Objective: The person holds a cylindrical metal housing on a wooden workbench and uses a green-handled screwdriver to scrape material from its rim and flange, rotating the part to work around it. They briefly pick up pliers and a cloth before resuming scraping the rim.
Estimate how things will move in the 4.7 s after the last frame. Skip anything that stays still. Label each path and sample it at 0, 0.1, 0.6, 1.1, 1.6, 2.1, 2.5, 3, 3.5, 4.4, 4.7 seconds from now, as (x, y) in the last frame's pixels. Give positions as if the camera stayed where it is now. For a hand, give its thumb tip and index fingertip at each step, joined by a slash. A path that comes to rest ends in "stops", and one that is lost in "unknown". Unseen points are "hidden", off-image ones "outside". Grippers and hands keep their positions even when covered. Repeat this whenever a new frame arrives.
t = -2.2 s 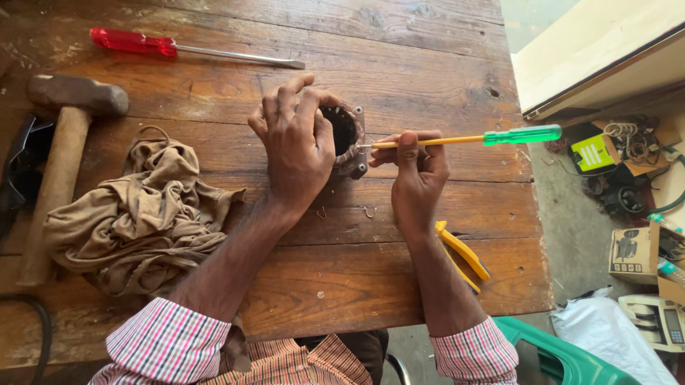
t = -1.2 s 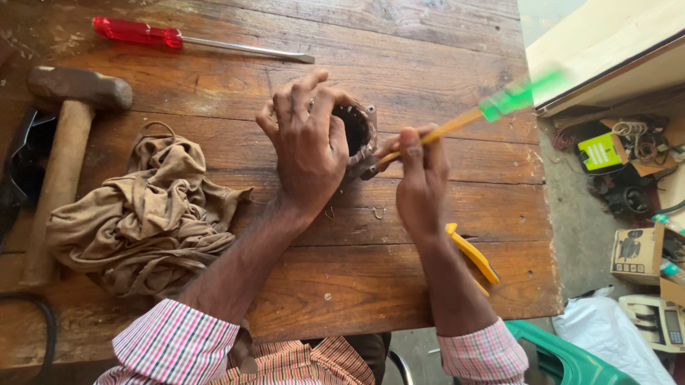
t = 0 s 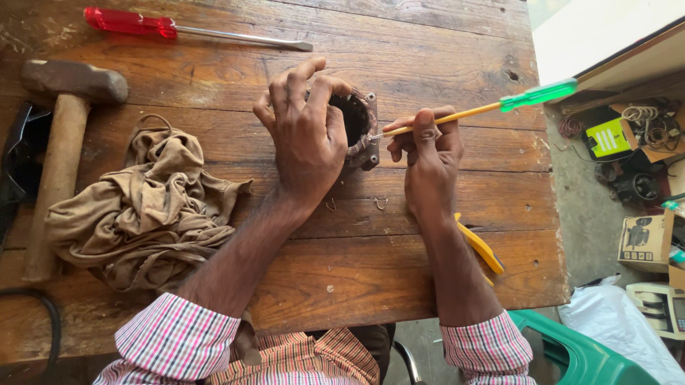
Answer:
green-handled screwdriver: (482, 109) (477, 107) (457, 80) (399, 91) (395, 95) (433, 84) (487, 133) (484, 158) (513, 153) (465, 142) (464, 148)
left hand: (327, 108)/(341, 91) (326, 109)/(340, 92) (324, 110)/(337, 92) (327, 108)/(336, 90) (328, 109)/(335, 90) (328, 109)/(337, 91) (319, 91)/(318, 70) (331, 94)/(323, 74) (338, 87)/(328, 75) (329, 86)/(317, 74) (330, 86)/(316, 73)
right hand: (428, 112)/(417, 122) (429, 110)/(417, 119) (412, 121)/(405, 111) (367, 132)/(377, 135) (374, 140)/(374, 139) (408, 125)/(400, 128) (434, 134)/(427, 128) (424, 140)/(444, 139) (454, 139)/(470, 136) (409, 133)/(420, 131) (405, 137)/(423, 136)

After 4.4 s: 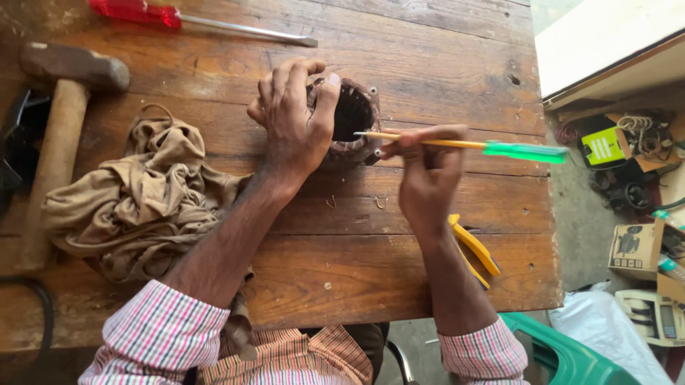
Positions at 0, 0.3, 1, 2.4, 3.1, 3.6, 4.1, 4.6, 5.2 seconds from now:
green-handled screwdriver: (467, 144) (465, 150) (467, 179) (486, 220) (474, 197) (472, 189) (461, 186) (500, 160) (494, 133)
right hand: (411, 133)/(422, 131) (406, 137)/(425, 136) (403, 152)/(419, 149) (411, 160)/(434, 160) (397, 151)/(411, 148) (399, 150)/(412, 144) (389, 150)/(399, 149) (427, 133)/(432, 126) (462, 114)/(450, 113)

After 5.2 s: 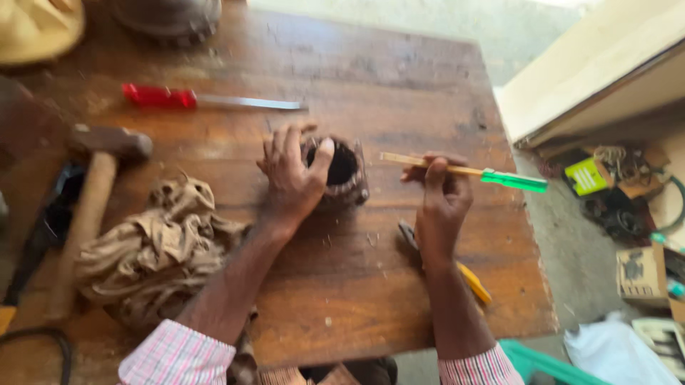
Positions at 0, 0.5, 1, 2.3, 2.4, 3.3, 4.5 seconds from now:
green-handled screwdriver: (469, 171) (448, 230) (459, 237) (433, 219) (454, 222) (429, 219) (428, 218)
right hand: (439, 157)/(429, 157) (419, 211)/(435, 209) (429, 226)/(448, 221) (392, 201)/(405, 202) (404, 206)/(424, 202) (386, 195)/(392, 196) (384, 190)/(388, 195)

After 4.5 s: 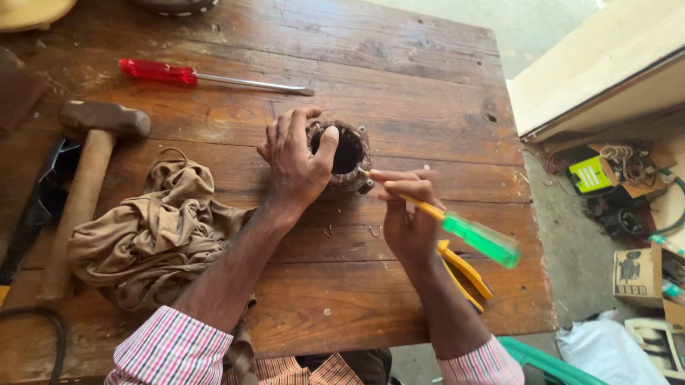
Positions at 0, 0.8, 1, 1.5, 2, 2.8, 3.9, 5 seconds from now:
green-handled screwdriver: (437, 213) (460, 134) (424, 164) stops
brown cloth: (156, 235) (191, 241) (190, 239) (305, 331) (289, 296) (290, 247) (536, 334) (118, 270)
yellow-handled pliers: (455, 265) (455, 265) (455, 265) (455, 265) (455, 265) (443, 258) outside (254, 283)
left hand: (331, 132)/(317, 113) (199, 225)/(169, 193) (153, 198)/(150, 185) outside/(316, 349) (256, 261)/(270, 253) (336, 234)/(294, 192) outside/(550, 372) (153, 270)/(139, 233)
right hand: (390, 180)/(393, 186) (448, 151)/(458, 148) (442, 152)/(464, 136) (247, 354)/(278, 290) (266, 357)/(261, 322) (459, 279)/(466, 272) outside (276, 294)/(285, 272)

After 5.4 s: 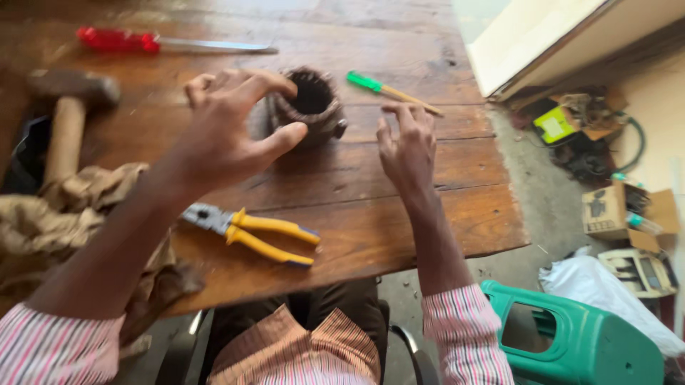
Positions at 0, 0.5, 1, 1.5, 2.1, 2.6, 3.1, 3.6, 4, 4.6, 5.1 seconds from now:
green-handled screwdriver: (394, 93) (389, 93) (457, 46) (409, 107) (394, 97) (393, 100) (406, 127) (394, 115) (409, 126) (419, 109) (419, 91)
cylindrical metal housing: (308, 104) (304, 115) (307, 115) (313, 121) (317, 121) stops
left hand: (294, 137)/(284, 95) (320, 146)/(281, 74) (322, 154)/(294, 81) (327, 163)/(310, 83) (333, 164)/(313, 84) (332, 165)/(310, 86) (330, 165)/(311, 87) (335, 166)/(313, 88) stops
right hand: (382, 120)/(385, 107) (396, 111)/(395, 105) (412, 97)/(429, 82) (381, 145)/(411, 135) (381, 136)/(402, 129) (372, 137)/(385, 131) (371, 141)/(383, 137) (383, 149)/(391, 139) (377, 147)/(390, 137) (386, 128)/(401, 121) (384, 120)/(393, 117)

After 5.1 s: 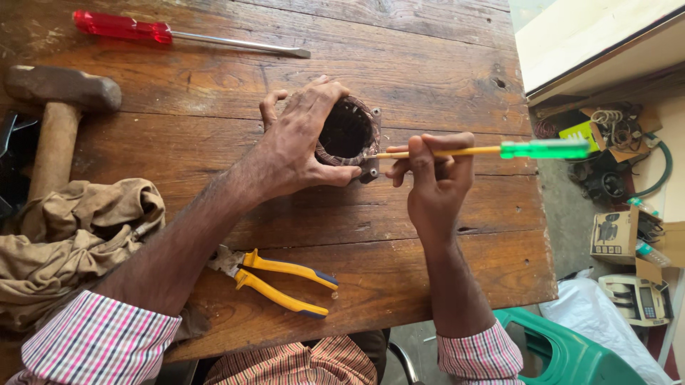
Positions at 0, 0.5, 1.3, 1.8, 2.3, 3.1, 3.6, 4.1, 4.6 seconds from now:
green-handled screwdriver: (484, 151) (484, 138) (450, 200) (433, 181) (464, 190) (448, 210) (432, 227) (422, 224) (414, 224)
cylindrical metal housing: (345, 135) (346, 135) (347, 136) (347, 136) (348, 136) (346, 136) (341, 138) (335, 136) (330, 136)
left hand: (356, 180)/(343, 92) (359, 179)/(342, 90) (362, 183)/(343, 92) (359, 185)/(341, 94) (360, 184)/(342, 92) (356, 186)/(342, 96) (357, 178)/(351, 156) (354, 175)/(352, 161) (347, 163)/(348, 151)
right hand: (418, 143)/(428, 142) (421, 140)/(425, 140) (418, 180)/(424, 181) (417, 169)/(416, 175) (423, 168)/(429, 170) (408, 174)/(426, 180) (408, 172)/(425, 181) (400, 170)/(416, 177) (391, 168)/(405, 177)

